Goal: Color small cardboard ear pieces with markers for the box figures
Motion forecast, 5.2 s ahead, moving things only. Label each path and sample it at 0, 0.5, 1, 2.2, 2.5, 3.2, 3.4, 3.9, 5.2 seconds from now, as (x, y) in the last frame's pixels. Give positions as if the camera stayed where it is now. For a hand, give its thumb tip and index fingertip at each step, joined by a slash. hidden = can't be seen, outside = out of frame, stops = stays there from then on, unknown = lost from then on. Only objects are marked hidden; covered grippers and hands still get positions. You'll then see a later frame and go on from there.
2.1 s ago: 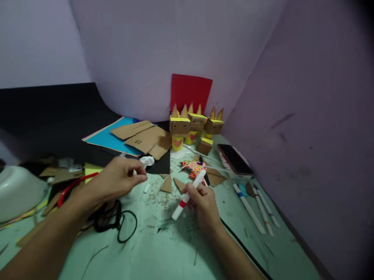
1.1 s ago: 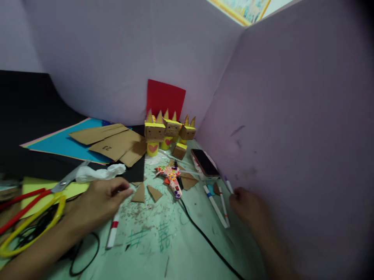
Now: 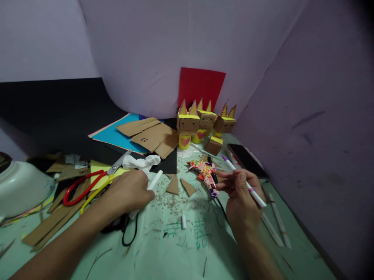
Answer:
white marker with red band: (147, 191) (97, 180) stops
white marker with purple band: (244, 181) (250, 186) (230, 181) (221, 191) (220, 192) (223, 197) (225, 198) (238, 191) (263, 200)
small cardboard triangle ear: (188, 187) (188, 187) (188, 187) (193, 185) (193, 184) (192, 184) (192, 183) (188, 181) (189, 179)
left hand: (146, 189)/(141, 196) (106, 165)/(99, 169) (178, 184)/(178, 189) (191, 193)/(188, 196) (195, 196)/(189, 200) (195, 192)/(192, 198) (193, 191)/(189, 196) (188, 187)/(183, 196) (191, 185)/(184, 194)
right hand: (242, 174)/(237, 175) (243, 174)/(239, 176) (212, 182)/(213, 175) (200, 185)/(209, 183) (199, 185)/(209, 187) (198, 187)/(209, 187) (201, 185)/(211, 185) (237, 177)/(216, 176) (235, 182)/(221, 187)

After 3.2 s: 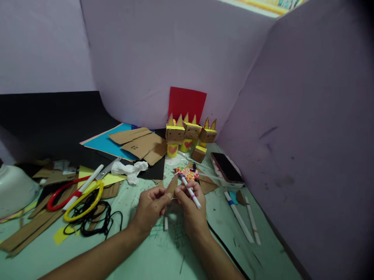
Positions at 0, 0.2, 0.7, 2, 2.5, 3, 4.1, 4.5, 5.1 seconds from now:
white marker with purple band: (191, 191) (192, 191) (203, 186) (209, 189) (209, 189) (211, 189) (209, 188) (212, 192) (196, 196)
left hand: (174, 193)/(171, 199) (172, 192)/(169, 197) (169, 189)/(164, 197) (171, 186)/(164, 196) (172, 187)/(166, 195) (175, 188)/(168, 195) (173, 191)/(168, 197) (173, 196)/(169, 207) (175, 199)/(171, 211)
right hand: (177, 189)/(187, 189) (180, 186)/(189, 187) (208, 178)/(194, 179) (204, 181)/(196, 187) (205, 181)/(196, 188) (208, 179)/(198, 186) (205, 180)/(196, 183) (200, 181)/(195, 180) (179, 192)/(186, 188)

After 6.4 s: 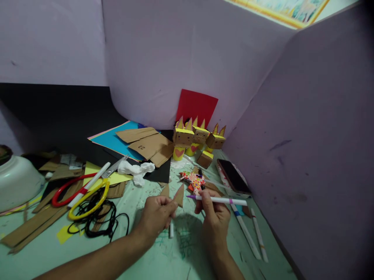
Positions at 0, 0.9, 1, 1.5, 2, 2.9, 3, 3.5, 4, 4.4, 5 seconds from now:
white marker with purple band: (217, 200) (214, 209) (212, 210) (209, 210) (210, 210) (210, 211) (212, 208) (215, 207) (216, 206) (216, 206) (211, 209)
small cardboard triangle ear: (179, 196) (181, 196) (181, 196) (184, 199) stops
left hand: (179, 201)/(175, 213) (181, 202)/(177, 213) (180, 203)/(177, 214) (183, 207)/(179, 218) (184, 206)/(180, 218) (184, 208)/(181, 216) stops
right hand: (205, 192)/(198, 197) (202, 201)/(197, 203) (200, 202)/(196, 204) (197, 204)/(192, 207) (198, 202)/(194, 206) (200, 201)/(195, 203) (200, 200)/(196, 201) (203, 198)/(199, 199) (205, 197)/(201, 198) (205, 196)/(200, 198) (200, 201)/(195, 207)

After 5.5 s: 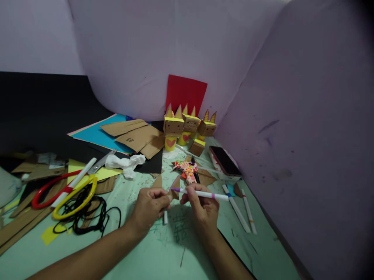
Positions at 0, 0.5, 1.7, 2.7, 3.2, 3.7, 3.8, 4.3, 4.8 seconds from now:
small cardboard triangle ear: (175, 187) (175, 185) (175, 185) (171, 199) stops
right hand: (189, 188)/(185, 194) (186, 190)/(182, 195) (186, 186)/(183, 193) (189, 184)/(184, 180) (194, 183)/(188, 187) (198, 183)/(190, 190) (197, 183)/(190, 188) (195, 185)/(190, 188) (196, 186)/(193, 185)

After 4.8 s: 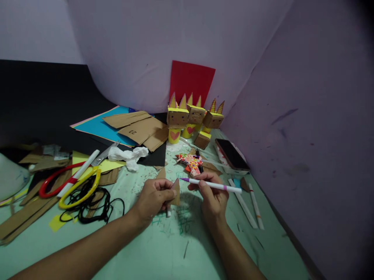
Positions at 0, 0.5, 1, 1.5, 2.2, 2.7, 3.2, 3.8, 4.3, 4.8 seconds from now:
white marker with purple band: (212, 185) (210, 187) (213, 184) (207, 178) (204, 179) stops
small cardboard triangle ear: (175, 193) (174, 193) (174, 191) (173, 192) (172, 190) (172, 190) (170, 189) (171, 190) (170, 189) (168, 187)
left hand: (179, 193)/(175, 194) (178, 192)/(174, 193) (177, 192)/(173, 193) (177, 191)/(173, 192) (177, 191)/(172, 191) (176, 190)/(172, 190) (174, 188)/(171, 189) (175, 189)/(171, 191) (174, 188)/(171, 189) (170, 187)/(168, 187)

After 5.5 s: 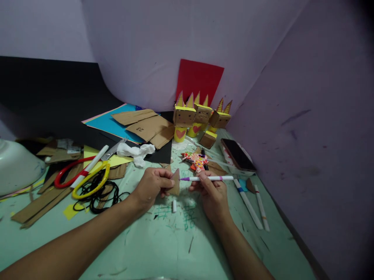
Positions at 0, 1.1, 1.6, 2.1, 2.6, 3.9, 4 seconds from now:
white marker with purple band: (207, 179) (210, 180) (207, 186) (216, 177) (212, 181) stops
small white marker cap: (174, 206) (174, 206) (174, 206) (174, 206) hidden (177, 181) (177, 180)
small cardboard triangle ear: (175, 183) (174, 182) (174, 182) (176, 184) (179, 182) (181, 176) (182, 176)
left hand: (177, 183)/(174, 182) (176, 181)/(173, 181) (176, 182)/(172, 180) (175, 181)/(175, 185) (174, 185)/(174, 194) (181, 182)/(184, 185) (181, 181)/(183, 185)
right hand: (200, 175)/(196, 178) (205, 178)/(203, 176) (199, 185)/(198, 184) (209, 173)/(207, 171) (207, 176)/(202, 182) stops

